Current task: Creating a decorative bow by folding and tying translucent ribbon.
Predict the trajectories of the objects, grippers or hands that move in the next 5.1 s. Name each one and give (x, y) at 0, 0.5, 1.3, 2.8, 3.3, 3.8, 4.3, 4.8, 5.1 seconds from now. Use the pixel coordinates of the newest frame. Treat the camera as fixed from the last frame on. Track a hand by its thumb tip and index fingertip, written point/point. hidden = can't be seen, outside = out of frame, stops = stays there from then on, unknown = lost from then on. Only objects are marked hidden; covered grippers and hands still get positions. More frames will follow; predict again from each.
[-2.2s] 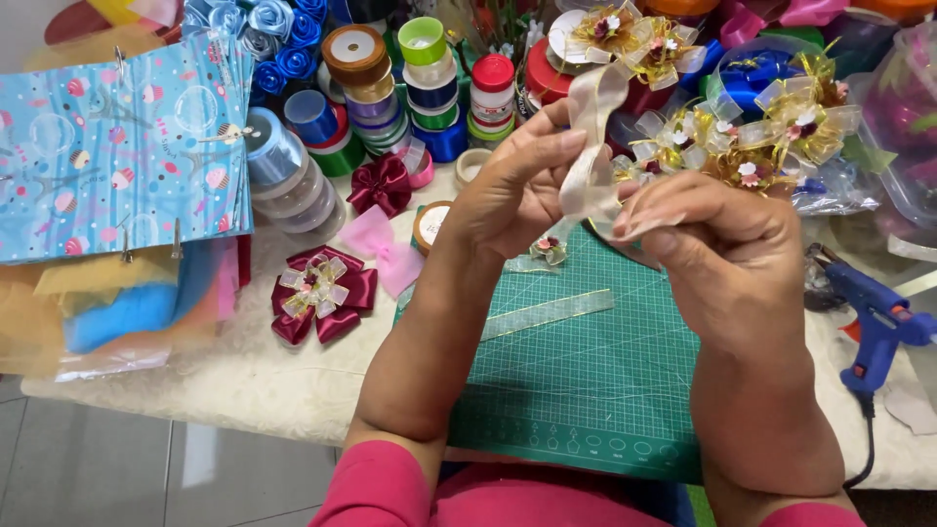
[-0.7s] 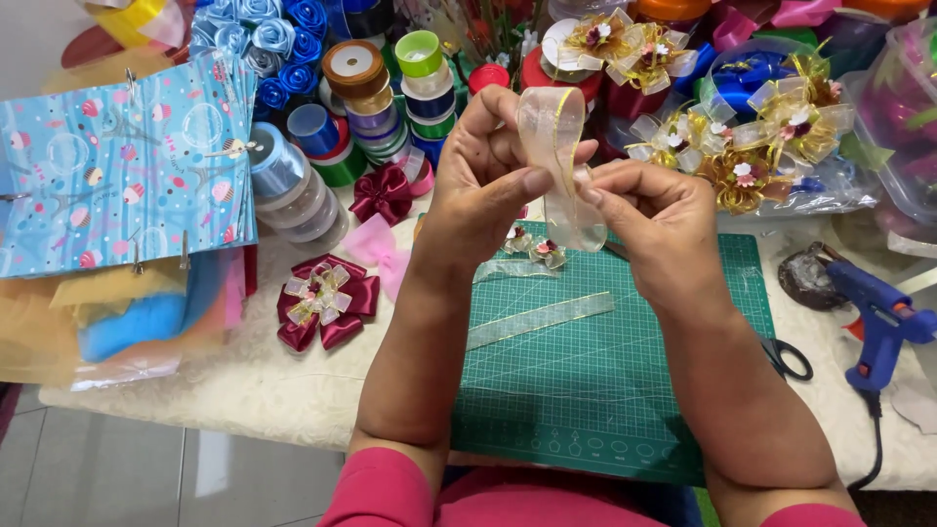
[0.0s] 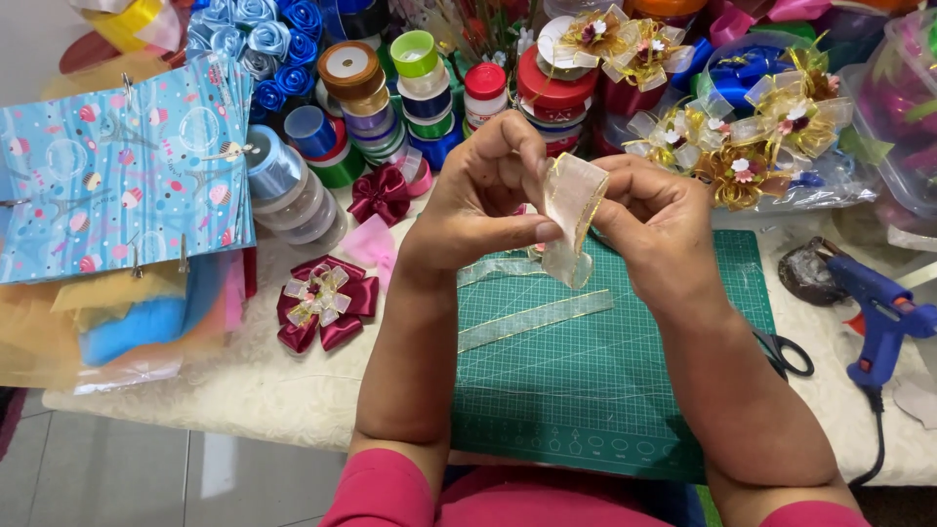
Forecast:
wide translucent gold-edged ribbon: (571, 217) (575, 217) (567, 168) (596, 167) (602, 167) (607, 160) stops
left hand: (559, 240)/(545, 169) (564, 239)/(551, 172) (544, 162)/(503, 122) (586, 172)/(548, 124) stops
right hand: (567, 200)/(576, 209) (568, 196)/(573, 202) (611, 165)/(621, 157) (613, 166)/(615, 168) (662, 150)/(680, 154) (605, 181)/(606, 171) (596, 170)/(602, 176) stops

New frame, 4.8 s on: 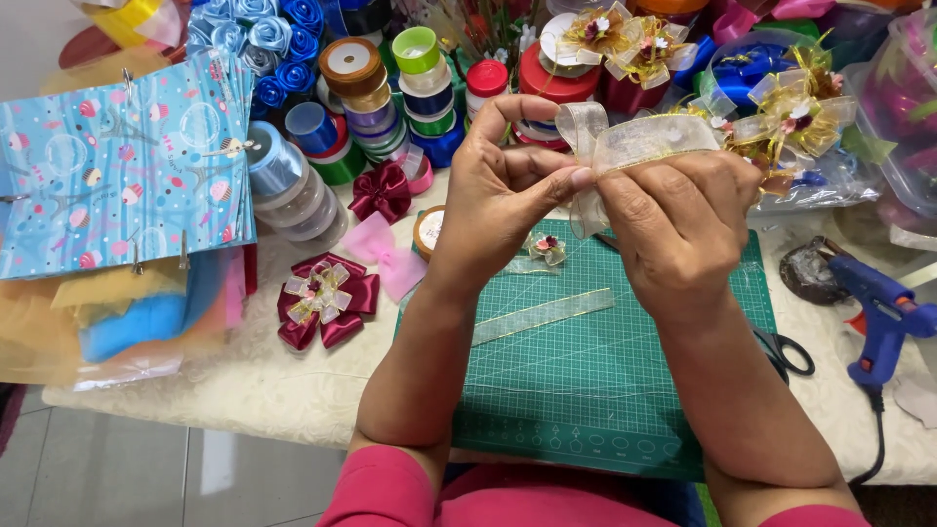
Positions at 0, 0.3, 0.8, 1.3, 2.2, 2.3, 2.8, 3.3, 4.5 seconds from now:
wide translucent gold-edged ribbon: (612, 157) (610, 155) (611, 149) (612, 139) (621, 170) (622, 170) (633, 166) stops
left hand: (588, 174)/(557, 120) (587, 171)/(556, 121) (590, 181)/(557, 112) (581, 160)/(551, 98) (591, 165)/(560, 103) (591, 168)/(560, 104) (601, 172)/(567, 107) stops
right hand: (596, 167)/(600, 177) (593, 174)/(598, 177) (609, 176)/(593, 163) (611, 173)/(586, 154) (619, 168)/(643, 144) (622, 166)/(648, 150) (635, 158)/(664, 165) (638, 156)/(665, 164) (625, 172)/(656, 168)

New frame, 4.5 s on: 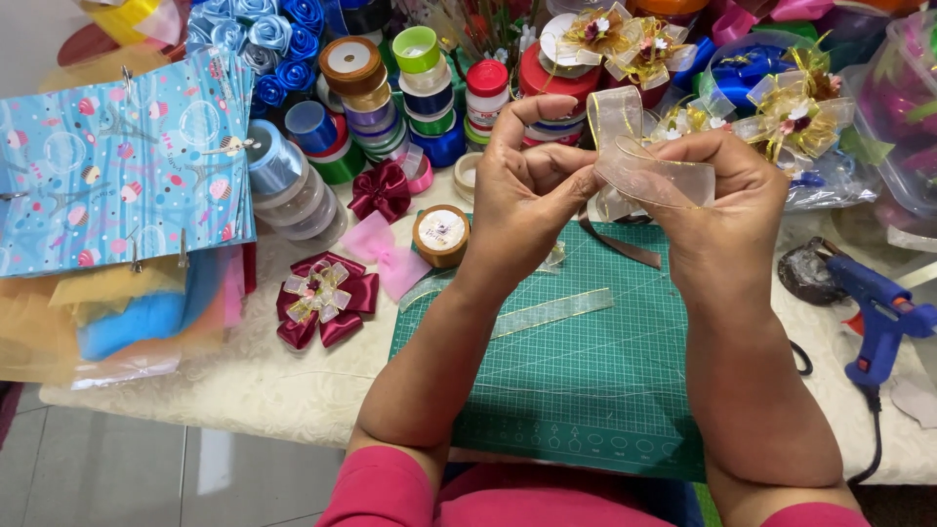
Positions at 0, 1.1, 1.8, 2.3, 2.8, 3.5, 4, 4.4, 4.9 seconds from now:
left hand: (605, 172)/(572, 109) (614, 178)/(582, 105) (617, 177)/(588, 91) (608, 174)/(577, 92) (612, 180)/(585, 92) (614, 178)/(586, 90) (611, 183)/(582, 88) (627, 196)/(587, 85) (604, 166)/(559, 81)
right hand: (625, 170)/(656, 166) (630, 158)/(658, 159) (629, 156)/(651, 159) (657, 156)/(679, 153) (629, 163)/(648, 163) (624, 165)/(648, 159) (615, 173)/(644, 164) (624, 166)/(647, 165) (626, 195)/(656, 153)

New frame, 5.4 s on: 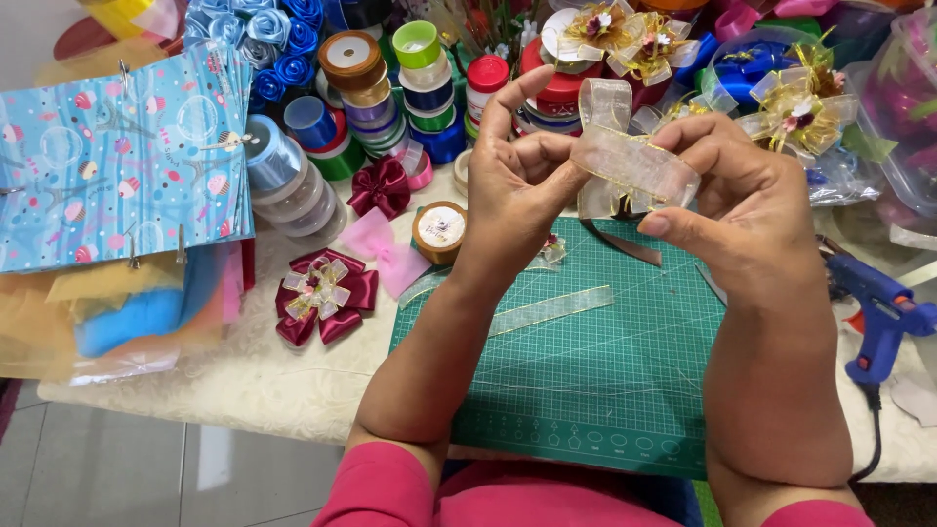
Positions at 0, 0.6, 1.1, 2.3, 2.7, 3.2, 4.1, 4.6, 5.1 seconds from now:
wide translucent gold-edged ribbon: (621, 161) (602, 162) (617, 159) (629, 181) (628, 182) (632, 188) (619, 173) (622, 177) (651, 150)
left hand: (600, 154)/(550, 74) (594, 148)/(540, 69) (608, 163)/(565, 76) (621, 191)/(595, 98) (622, 196)/(595, 98) (623, 206)/(612, 100) (616, 183)/(578, 87) (618, 190)/(586, 90) (643, 175)/(583, 84)
right hand: (642, 220)/(669, 197) (653, 226)/(682, 180) (627, 185)/(647, 181) (629, 193)/(672, 180) (631, 195)/(675, 180) (636, 195)/(682, 176) (629, 185)/(665, 156) (627, 187)/(667, 159) (651, 159)/(704, 144)

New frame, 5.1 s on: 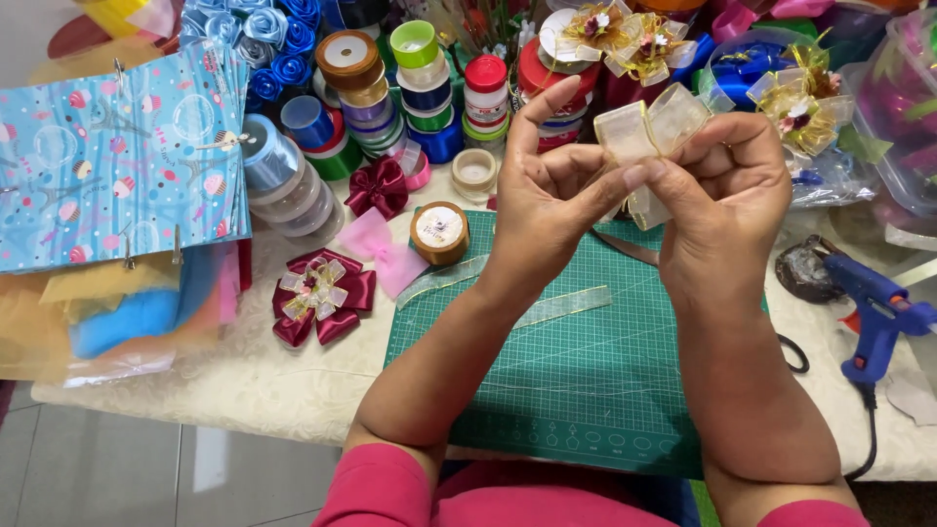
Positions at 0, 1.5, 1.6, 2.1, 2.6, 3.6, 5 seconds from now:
wide translucent gold-edged ribbon: (649, 149) (623, 174) (624, 179) (643, 164) (655, 154) hidden hidden
short sheer gold-edged ribbon strip: (553, 307) (553, 307) (553, 307) (553, 307) (553, 307) (553, 307) (590, 239)
left hand: (641, 174)/(581, 84) (615, 182)/(558, 73) (614, 185)/(568, 80) (649, 201)/(586, 80) (642, 176)/(579, 84) unknown
right hand: (649, 158)/(702, 144) (617, 178)/(668, 106) (618, 184)/(669, 113) (645, 164)/(706, 112) (657, 154)/(720, 110) (558, 211)/(557, 184) (637, 178)/(656, 176)

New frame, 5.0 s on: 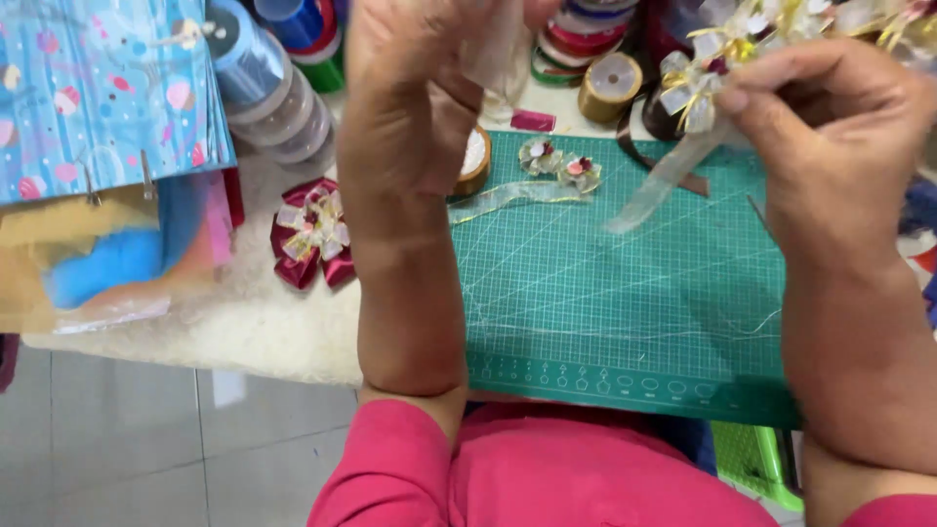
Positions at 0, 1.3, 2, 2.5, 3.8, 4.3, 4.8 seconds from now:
wide translucent gold-edged ribbon: hidden outside (633, 18) outside outside outside outside
short sheer gold-edged ribbon strip: (669, 173) (692, 115) (685, 98) (709, 80) (684, 88) (706, 88) (700, 83)
right hand: (712, 88)/(740, 85) (634, 138)/(639, 83) (629, 95)/(628, 72) (652, 60)/(684, 19) (616, 48)/(633, 5) (624, 39)/(638, 0) (641, 19)/outside

